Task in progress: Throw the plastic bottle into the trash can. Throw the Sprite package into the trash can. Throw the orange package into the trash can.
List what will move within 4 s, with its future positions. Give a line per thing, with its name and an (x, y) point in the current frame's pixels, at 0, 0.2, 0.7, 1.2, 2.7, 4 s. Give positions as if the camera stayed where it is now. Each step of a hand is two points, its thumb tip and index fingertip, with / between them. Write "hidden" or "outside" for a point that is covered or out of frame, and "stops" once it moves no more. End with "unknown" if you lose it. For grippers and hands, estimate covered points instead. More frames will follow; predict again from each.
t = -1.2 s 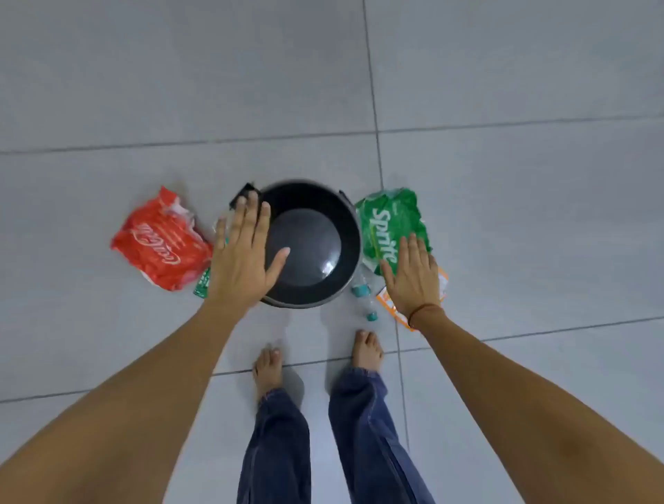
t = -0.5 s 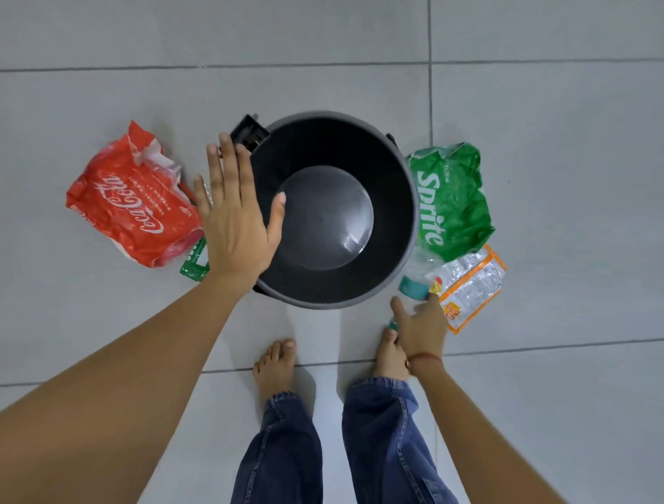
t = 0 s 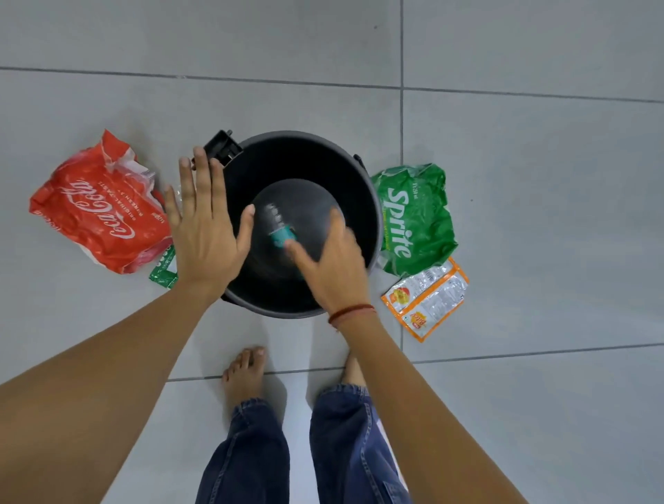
green Sprite package: (414, 218) (414, 218) (415, 209) (423, 187) (303, 193) (303, 193)
orange and silver package: (426, 298) (426, 298) (426, 298) (426, 298) (411, 276) (293, 240)
left hand: (248, 202)/(209, 158) (248, 202)/(208, 159) (246, 201)/(208, 160) (240, 198)/(209, 159) (240, 198)/(208, 158) (218, 207)/(197, 173)
right hand: (290, 240)/(329, 206) (405, 234)/(425, 234) (401, 252)/(387, 275) (435, 281)/(435, 275) (382, 288)/(389, 289) (296, 204)/(316, 171)

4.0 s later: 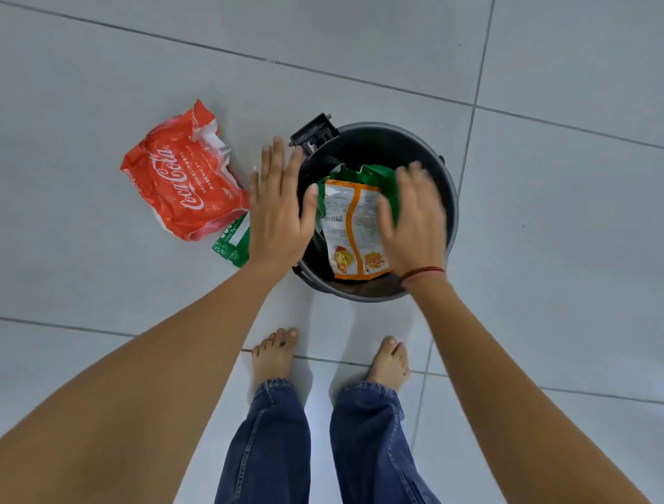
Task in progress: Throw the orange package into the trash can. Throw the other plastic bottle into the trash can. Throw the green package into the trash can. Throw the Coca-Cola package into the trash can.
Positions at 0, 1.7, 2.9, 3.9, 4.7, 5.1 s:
clear plastic bottle with teal label: hidden (300, 204) (393, 198) stops
small green package with white stripe: (236, 241) (236, 241) (242, 251) (349, 228) stops
red Coca-Cola package: (185, 175) (185, 175) (185, 175) (185, 175) (268, 205) (255, 180)
left hand: (311, 182)/(295, 147) (298, 310)/(293, 303) (230, 250)/(233, 255) (262, 186)/(255, 170) (287, 209)/(284, 232) (354, 205)/(342, 183)
right hand: (382, 193)/(405, 166) (404, 194)/(445, 162) (405, 194)/(446, 161) (406, 194)/(446, 161) (409, 194)/(445, 162) (412, 193)/(446, 162)

